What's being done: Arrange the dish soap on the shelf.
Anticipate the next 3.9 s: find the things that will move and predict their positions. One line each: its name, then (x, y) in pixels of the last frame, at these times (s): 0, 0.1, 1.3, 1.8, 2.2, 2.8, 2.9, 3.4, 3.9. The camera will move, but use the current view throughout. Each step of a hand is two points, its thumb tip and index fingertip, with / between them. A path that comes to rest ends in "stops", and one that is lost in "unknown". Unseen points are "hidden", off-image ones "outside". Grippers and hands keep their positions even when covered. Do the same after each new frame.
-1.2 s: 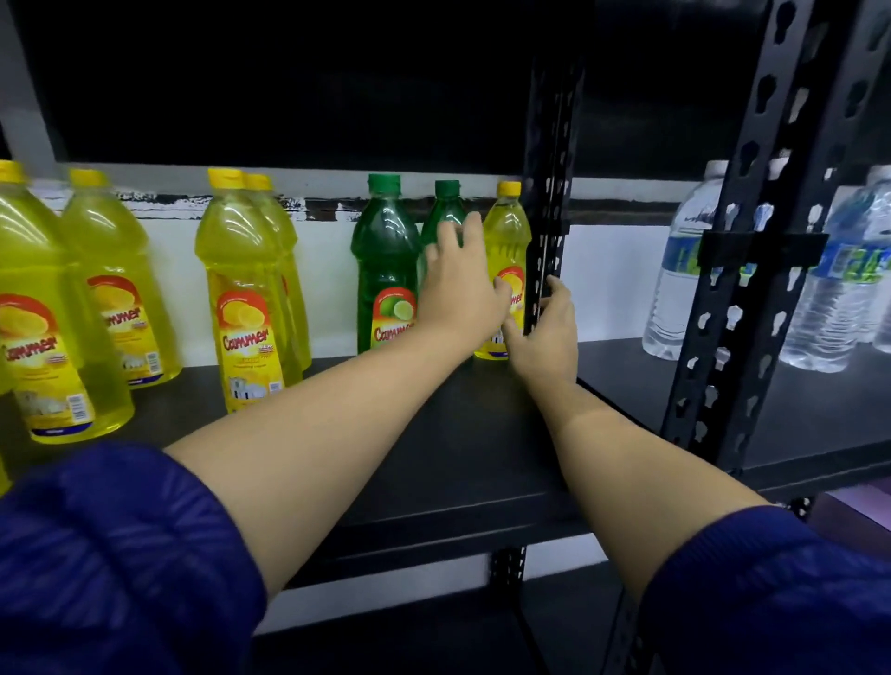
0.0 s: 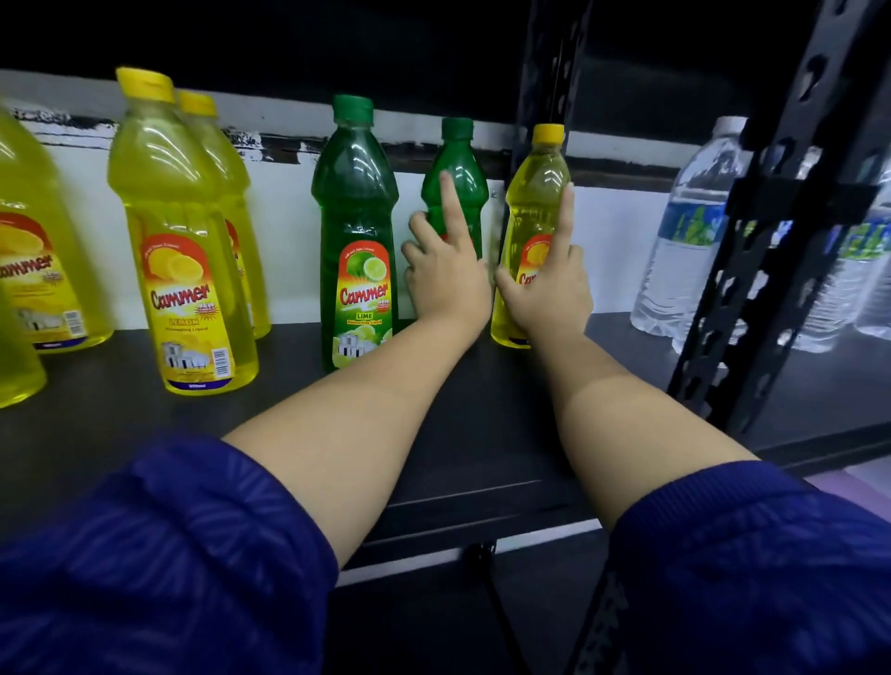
yellow dish soap bottle: (533, 239) (544, 240) (531, 278) (533, 281) (513, 291) outside outside outside outside
green dish soap bottle: (454, 225) (460, 228) (363, 267) (363, 272) stops
left hand: (485, 261)/(433, 178) (494, 266)/(440, 180) (420, 348)/(309, 217) (425, 353)/(307, 217) (179, 407)/(135, 312) outside outside outside outside
right hand: (504, 264)/(577, 192) (513, 269)/(588, 196) (477, 319)/(595, 191) (476, 323)/(598, 189) (451, 320)/(613, 140) outside/(13, 79) outside/(18, 124) outside/(57, 154) outside/(43, 155)

